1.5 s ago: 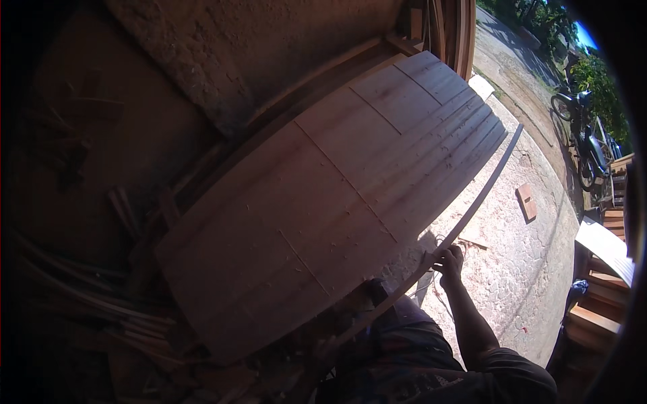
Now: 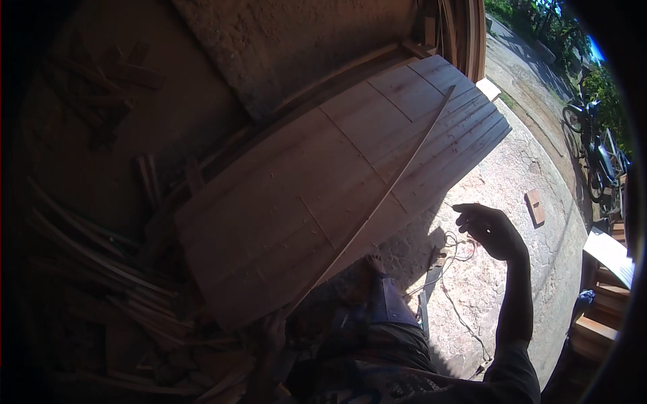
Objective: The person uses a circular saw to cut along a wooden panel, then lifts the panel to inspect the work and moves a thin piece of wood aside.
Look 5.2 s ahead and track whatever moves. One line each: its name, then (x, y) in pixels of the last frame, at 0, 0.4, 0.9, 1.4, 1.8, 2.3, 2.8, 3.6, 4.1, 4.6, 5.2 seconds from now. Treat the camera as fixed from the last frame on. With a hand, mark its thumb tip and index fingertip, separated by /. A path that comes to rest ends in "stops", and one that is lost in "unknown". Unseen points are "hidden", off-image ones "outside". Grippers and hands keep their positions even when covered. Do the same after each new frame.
long thin wood strip: (385, 198) (388, 194) (400, 184) (394, 163) (395, 161) (421, 149) (456, 164) (514, 141) (520, 139) (519, 150) hidden
left hand: (284, 322)/(281, 310) (295, 317)/(291, 306) (303, 313)/(295, 302) (304, 306)/(296, 297) (310, 292)/(304, 282) (288, 298)/(284, 288) (360, 267)/(357, 266) (493, 172)/(492, 183) (509, 159)/(506, 172) (443, 172)/(428, 159) (274, 243)/(270, 241)
right hand: (469, 229)/(455, 208) (437, 277)/(439, 284) (427, 214)/(417, 218) (392, 175)/(391, 172) (385, 165)/(385, 168) (415, 151)/(417, 154) (398, 248)/(398, 231) (467, 206)/(462, 205) (481, 192)/(477, 188) (515, 141)/(523, 135) (478, 199)/(475, 204)

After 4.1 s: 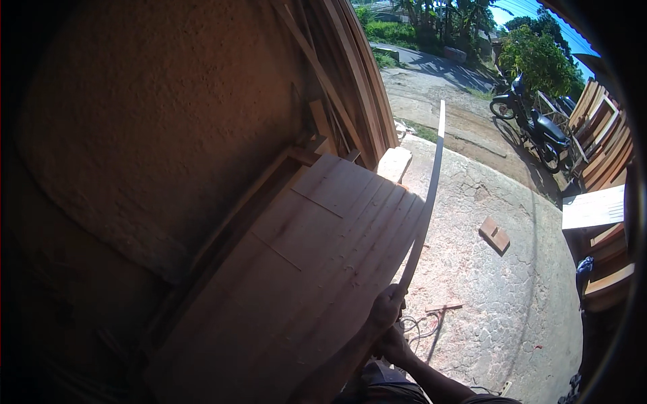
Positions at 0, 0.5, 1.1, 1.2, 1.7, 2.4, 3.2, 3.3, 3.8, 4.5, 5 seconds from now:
long thin wood strip: (418, 247) (430, 234) hidden hidden hidden hidden hidden hidden hidden hidden hidden
thin wood strip with cross grooves: hidden hidden hidden hidden hidden hidden (140, 326) (141, 320) (134, 315) (138, 312) (140, 306)
left hand: (404, 286)/(406, 296) (329, 327)/(315, 313) (217, 402)/(214, 399) (215, 403)/(212, 400) outside (146, 366)/(142, 362) (132, 329)/(133, 329) (131, 324)/(132, 324) (118, 322)/(120, 321) (132, 317)/(134, 315) (128, 311)/(131, 313)
right hand: (374, 339)/(373, 329) (423, 227)/(433, 211) (399, 305)/(400, 305) (398, 304)/(398, 305) (375, 304)/(384, 298) (202, 353)/(196, 340) (200, 358)/(196, 345) stops

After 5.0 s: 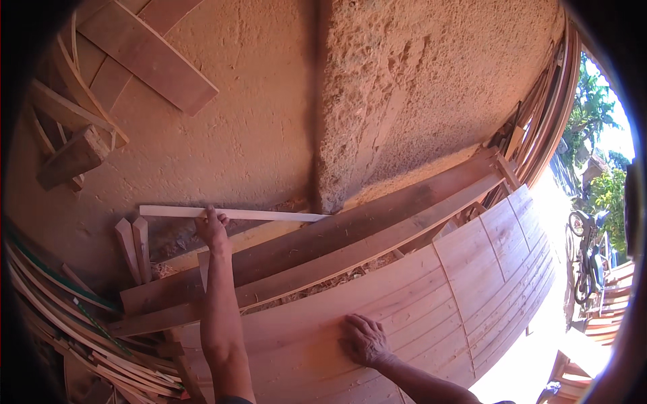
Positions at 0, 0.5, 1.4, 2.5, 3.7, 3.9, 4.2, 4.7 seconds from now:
large grooved wooden panel: (404, 333) (404, 333) (404, 333) (404, 333) (404, 333) (420, 320) (405, 327) (390, 313)
thin wood strip with cross grooves: (248, 214) (195, 217) (394, 387) (567, 311) (588, 237) stops
left hand: (203, 206)/(205, 210) (52, 233)/(55, 230) unknown
right hand: (342, 342)/(344, 324) (341, 338)/(341, 321) (345, 345)/(330, 331) (550, 285)/(547, 282) (506, 341)/(500, 339) (482, 304)/(474, 296) (443, 237)/(440, 226) (435, 223)/(444, 223)

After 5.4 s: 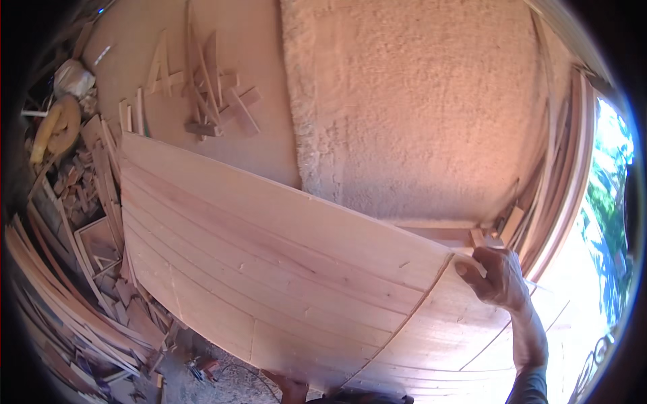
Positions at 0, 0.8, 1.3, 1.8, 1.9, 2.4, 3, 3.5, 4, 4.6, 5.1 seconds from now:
large grooved wooden panel: (318, 298) (399, 216) (416, 235) (391, 304) (390, 307) (389, 307) (360, 308) (333, 311) (334, 297) (311, 297) (300, 298)
left hand: (262, 365)/(281, 350) (160, 246)/(182, 232) (316, 130)/(305, 139) (391, 230)/(390, 218) (410, 241)/(402, 234) (409, 249)/(404, 251) (407, 248)/(404, 240) (294, 362)/(288, 365) (317, 356)/(320, 357) (210, 314)/(200, 325) (203, 308)/(197, 311)
right hand: (459, 265)/(484, 275) (535, 310)/(513, 321) (433, 360)/(415, 365) (387, 390)/(368, 393) (396, 392)/(375, 393) (389, 377)/(374, 384) (399, 372)/(395, 376) (411, 338)/(410, 321) (414, 327)/(408, 312) (384, 251)/(386, 236) (382, 247)/(385, 240)

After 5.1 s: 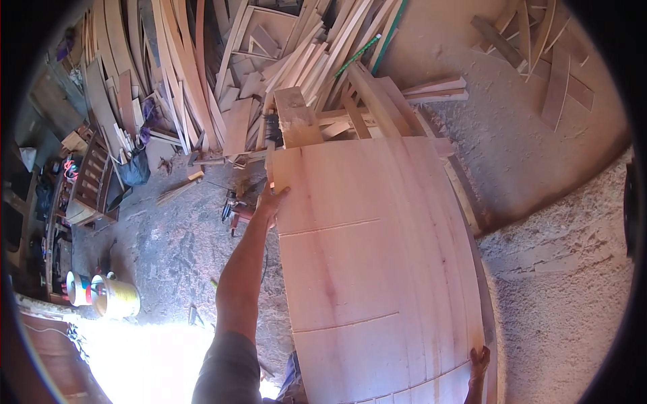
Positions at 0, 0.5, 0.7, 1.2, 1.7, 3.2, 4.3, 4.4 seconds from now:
large grooved wooden panel: (379, 293) (380, 294) (381, 308) (360, 235) stops
circular saw with edge guide: (239, 211) (239, 211) (239, 211) (239, 211) (239, 211) (239, 211) (197, 253) (192, 260)
left hand: (290, 189)/(281, 181) (286, 192)/(285, 186) (287, 218)/(272, 215) outside outside (203, 362)/(211, 367) (198, 357)/(203, 358) (197, 358)/(202, 359)
right hand: (473, 349)/(480, 344) (478, 341)/(485, 336) (479, 336)/(491, 330) (415, 387)/(432, 376) (416, 388)/(429, 377) (230, 256)/(232, 256) (196, 252)/(199, 245) (189, 263)/(193, 259)

